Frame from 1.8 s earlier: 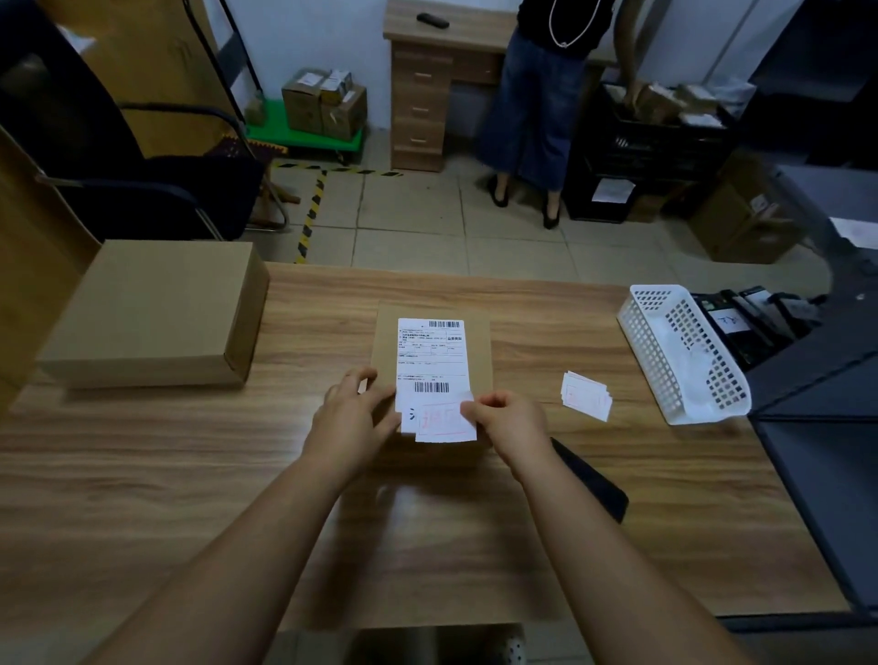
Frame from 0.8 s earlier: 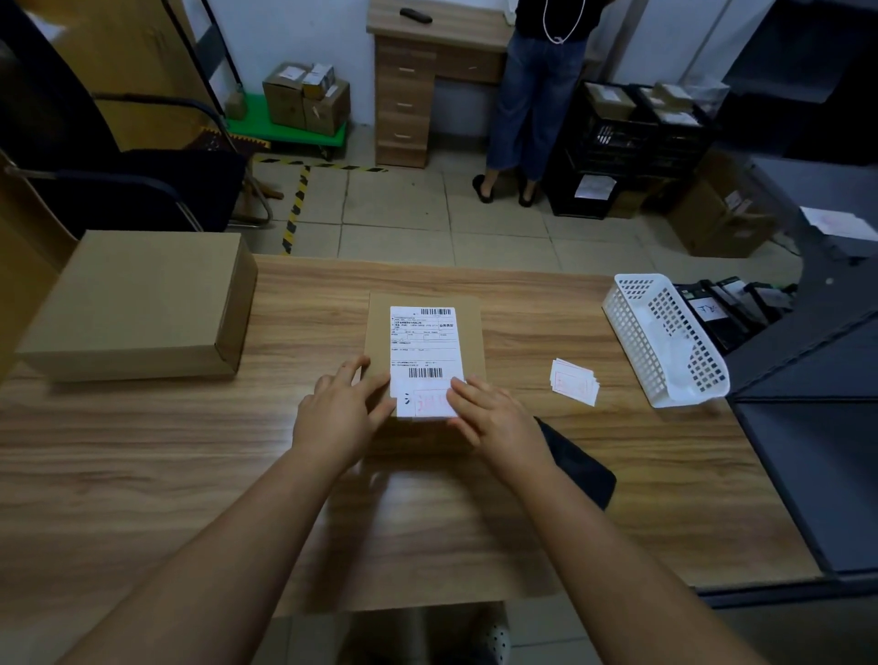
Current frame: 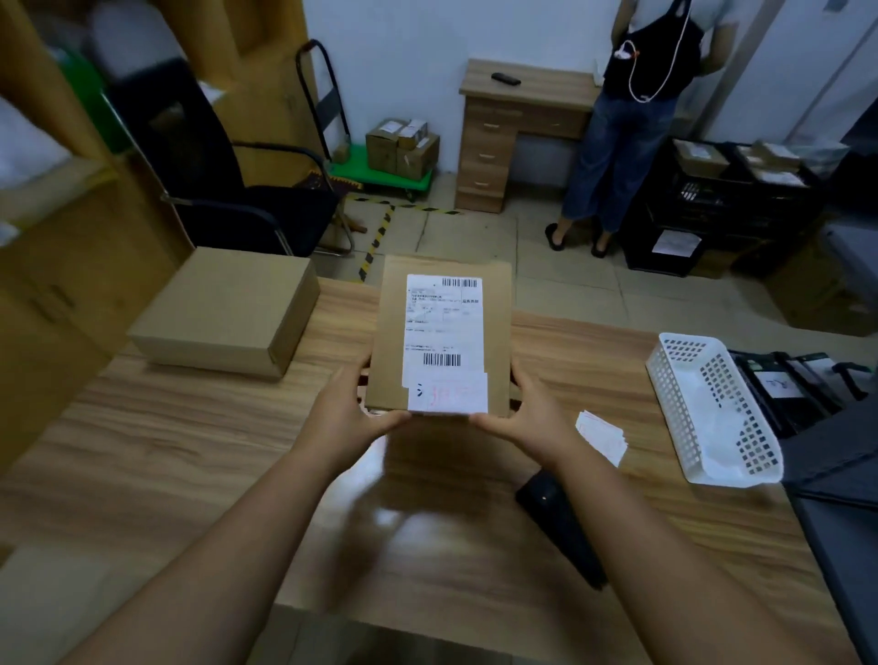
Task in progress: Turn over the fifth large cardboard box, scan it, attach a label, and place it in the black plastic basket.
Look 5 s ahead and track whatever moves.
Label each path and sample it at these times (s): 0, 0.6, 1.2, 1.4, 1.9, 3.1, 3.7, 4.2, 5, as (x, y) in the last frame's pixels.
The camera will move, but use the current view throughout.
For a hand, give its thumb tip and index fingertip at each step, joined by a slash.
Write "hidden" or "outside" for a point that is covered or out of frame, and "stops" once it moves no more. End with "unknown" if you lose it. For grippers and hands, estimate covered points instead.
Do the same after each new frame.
small cardboard box with shipping label: (442, 337) outside hidden hidden hidden hidden hidden hidden hidden
white sticker with red print: (454, 392) (112, 369) hidden hidden hidden hidden hidden hidden hidden
left hand: (410, 416)/(383, 352) outside unknown
right hand: (470, 418)/(490, 345) (103, 464)/(127, 158) unknown

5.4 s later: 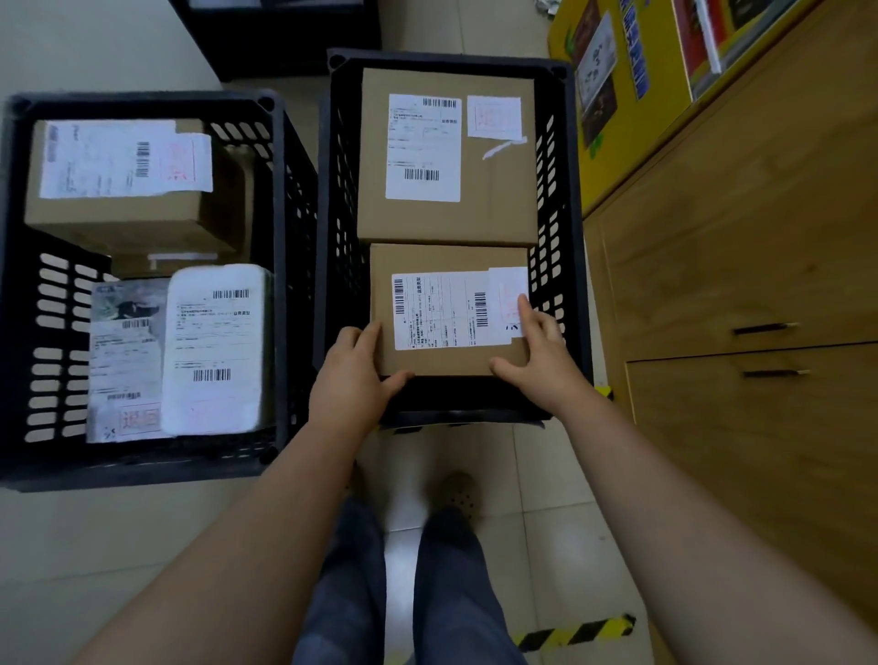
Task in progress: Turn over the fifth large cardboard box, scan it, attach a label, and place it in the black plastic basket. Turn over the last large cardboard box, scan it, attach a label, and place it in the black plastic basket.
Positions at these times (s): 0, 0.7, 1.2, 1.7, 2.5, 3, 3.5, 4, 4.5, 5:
small cardboard box with shipping label: (450, 310) outside hidden hidden hidden hidden hidden hidden hidden hidden
white sticker with red print: (508, 302) outside hidden hidden hidden hidden hidden hidden hidden hidden

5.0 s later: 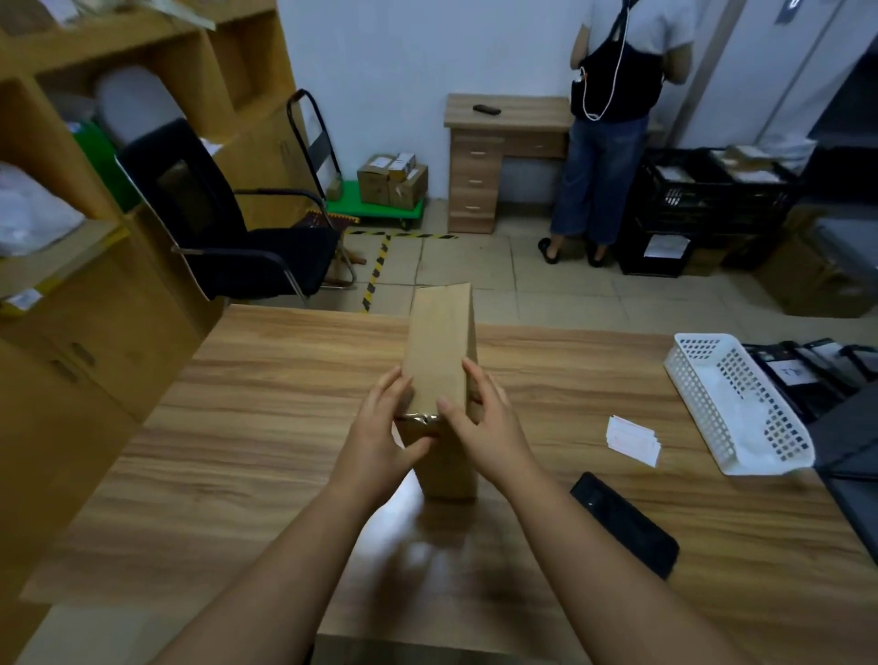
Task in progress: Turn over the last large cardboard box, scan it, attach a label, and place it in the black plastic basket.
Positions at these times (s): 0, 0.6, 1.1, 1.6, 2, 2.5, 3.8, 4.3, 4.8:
large cardboard box with torn white mark: (442, 384) (456, 400) (445, 424) (464, 434) stops
black handheld scanner phone: (626, 524) (626, 524) (626, 524) (608, 526) (583, 466) (527, 476) (623, 512) stops
left hand: (429, 444)/(411, 377) (445, 466)/(426, 427) (434, 479)/(422, 451) (446, 496)/(434, 461) (440, 509)/(426, 469) (432, 514)/(417, 475) (553, 450)/(537, 417) (555, 457)/(538, 426) (571, 439)/(541, 411)
right hand: (437, 398)/(459, 356) (494, 421)/(520, 385) (525, 472)/(532, 445) (601, 547)/(604, 497) (581, 496)/(591, 442) (518, 499)/(517, 452) (628, 464)/(635, 443) (631, 448)/(632, 430) (641, 423)/(638, 424)

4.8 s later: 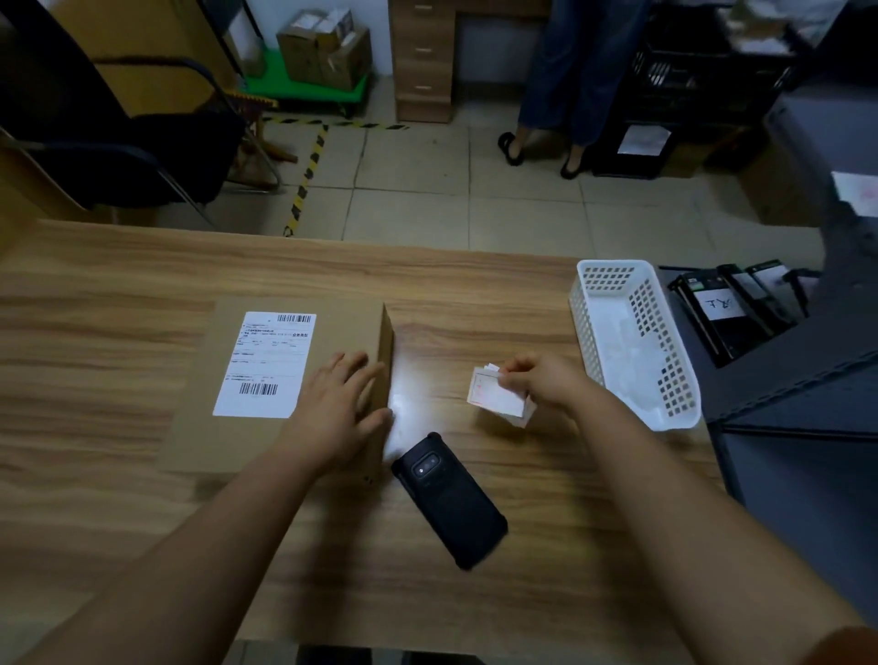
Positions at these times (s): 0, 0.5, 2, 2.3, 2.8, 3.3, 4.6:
white sticker with red print: (497, 392) (354, 315) hidden hidden hidden hidden outside
left hand: (392, 409)/(378, 367) (341, 306)/(326, 264) outside unknown
right hand: (501, 380)/(501, 379) (399, 315)/(406, 266) unknown

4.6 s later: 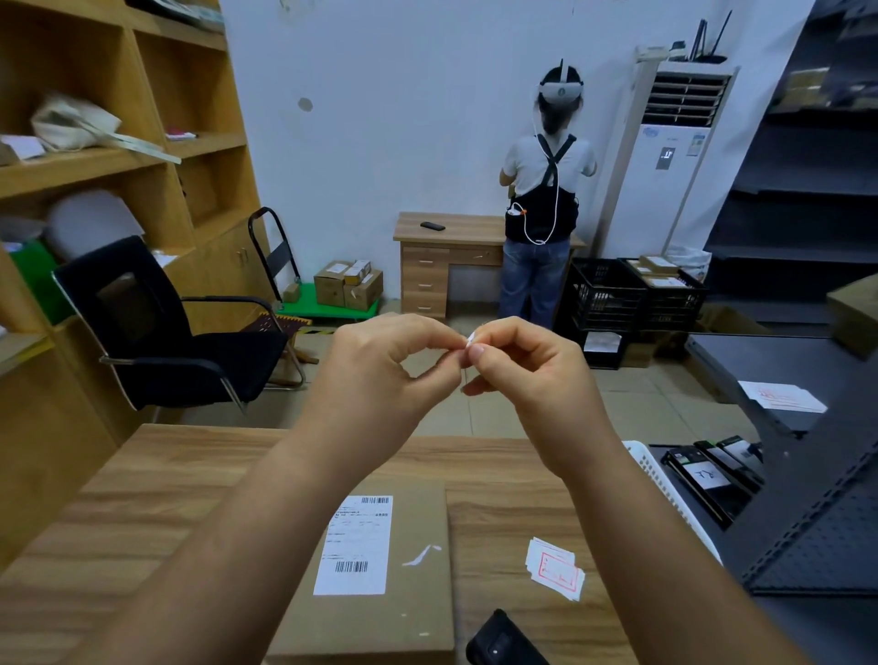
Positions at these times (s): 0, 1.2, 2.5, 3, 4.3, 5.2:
white sticker with red print: (468, 350) (476, 324) (460, 332) (454, 332) (422, 351) (463, 342)
left hand: (461, 348)/(470, 338) (476, 343)/(476, 337) (438, 359)/(450, 362) (433, 347)/(448, 348) (408, 328)/(389, 292) (464, 340)/(471, 328)
right hand: (470, 350)/(462, 354) (485, 346)/(480, 349) (453, 367)/(451, 371) (453, 356)/(449, 356) (446, 378)/(455, 366) (464, 356)/(455, 347)

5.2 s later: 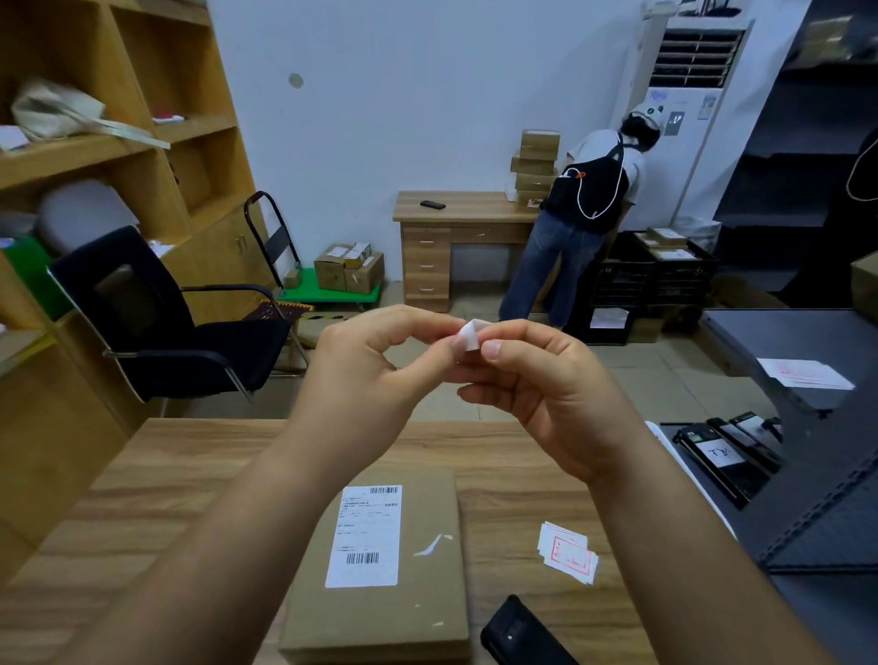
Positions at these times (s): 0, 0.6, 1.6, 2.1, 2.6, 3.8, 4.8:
white sticker with red print: (471, 336) (458, 333) (428, 316) (403, 325) (410, 319) (394, 339) (438, 329)
left hand: (472, 335)/(479, 321) (451, 331)/(464, 322) (415, 343)/(421, 324) (409, 351)/(413, 334) (409, 345)/(410, 334) (402, 358)/(402, 322) (423, 351)/(431, 341)
right hand: (472, 351)/(462, 341) (467, 344)/(454, 339) (428, 339)/(415, 343) (408, 345)/(405, 351) (410, 342)/(400, 349) (424, 349)/(403, 342) (439, 351)/(427, 357)

